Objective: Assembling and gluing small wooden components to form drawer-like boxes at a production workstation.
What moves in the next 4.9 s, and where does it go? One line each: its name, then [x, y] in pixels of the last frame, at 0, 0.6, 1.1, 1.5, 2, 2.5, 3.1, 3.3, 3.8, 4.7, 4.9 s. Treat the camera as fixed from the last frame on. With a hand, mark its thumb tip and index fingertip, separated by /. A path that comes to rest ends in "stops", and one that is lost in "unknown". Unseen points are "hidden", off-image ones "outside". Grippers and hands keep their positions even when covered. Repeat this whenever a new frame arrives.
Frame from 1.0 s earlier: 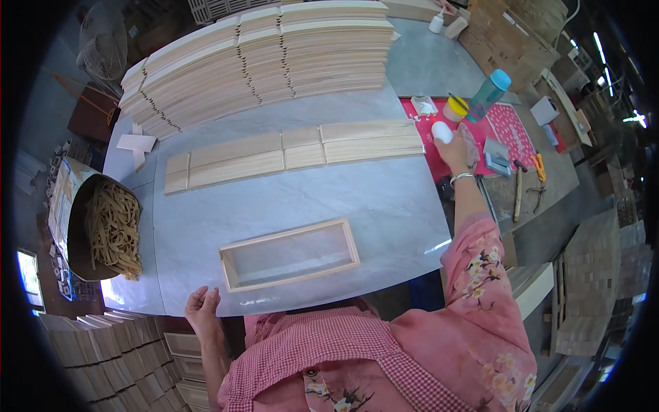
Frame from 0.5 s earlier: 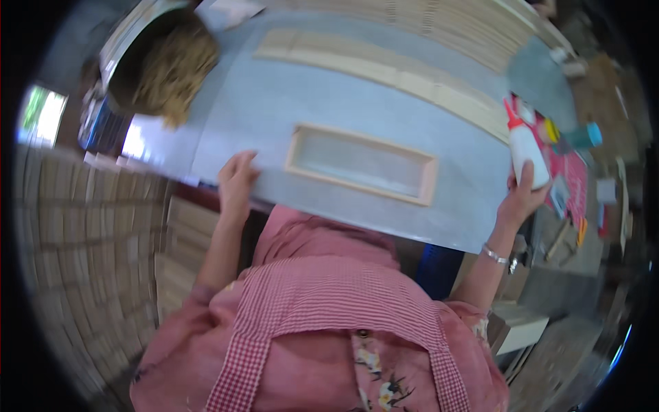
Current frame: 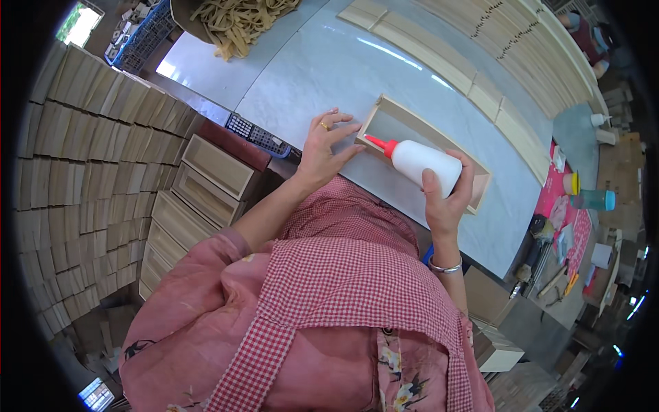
white glue bottle with red nozzle: [421, 165] [420, 147] [429, 128] [446, 139] [483, 176] [508, 208] [506, 234] [499, 250] [429, 185] [467, 217] [482, 231]
right hand: [425, 173]/[449, 152] [416, 153]/[446, 133] [424, 132]/[454, 117] [441, 143]/[471, 131] [481, 179]/[505, 173] [506, 209]/[528, 209] [506, 239]/[525, 237] [498, 253]/[520, 251] [436, 195]/[457, 180] [467, 221]/[491, 212] [482, 235]/[504, 229]

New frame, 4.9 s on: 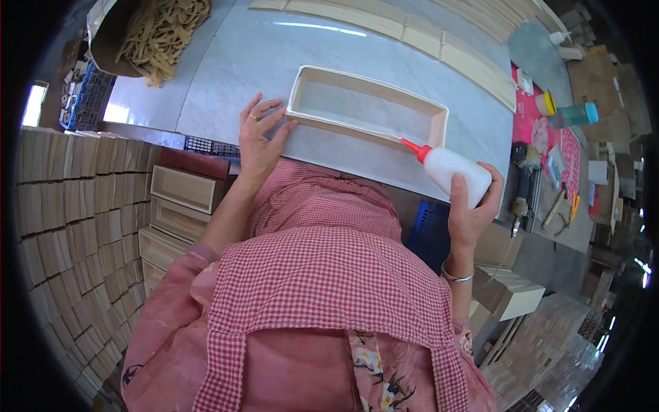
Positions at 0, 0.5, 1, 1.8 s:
white glue bottle with red nozzle: [454, 173] [483, 193] [520, 148] [527, 116]
left hand: [289, 125]/[289, 109] [288, 125]/[287, 111] [264, 126]/[258, 105] [226, 83]/[230, 77]
right hand: [455, 178]/[479, 165] [484, 196]/[504, 188] [518, 155]/[530, 162] [555, 219]/[560, 230]

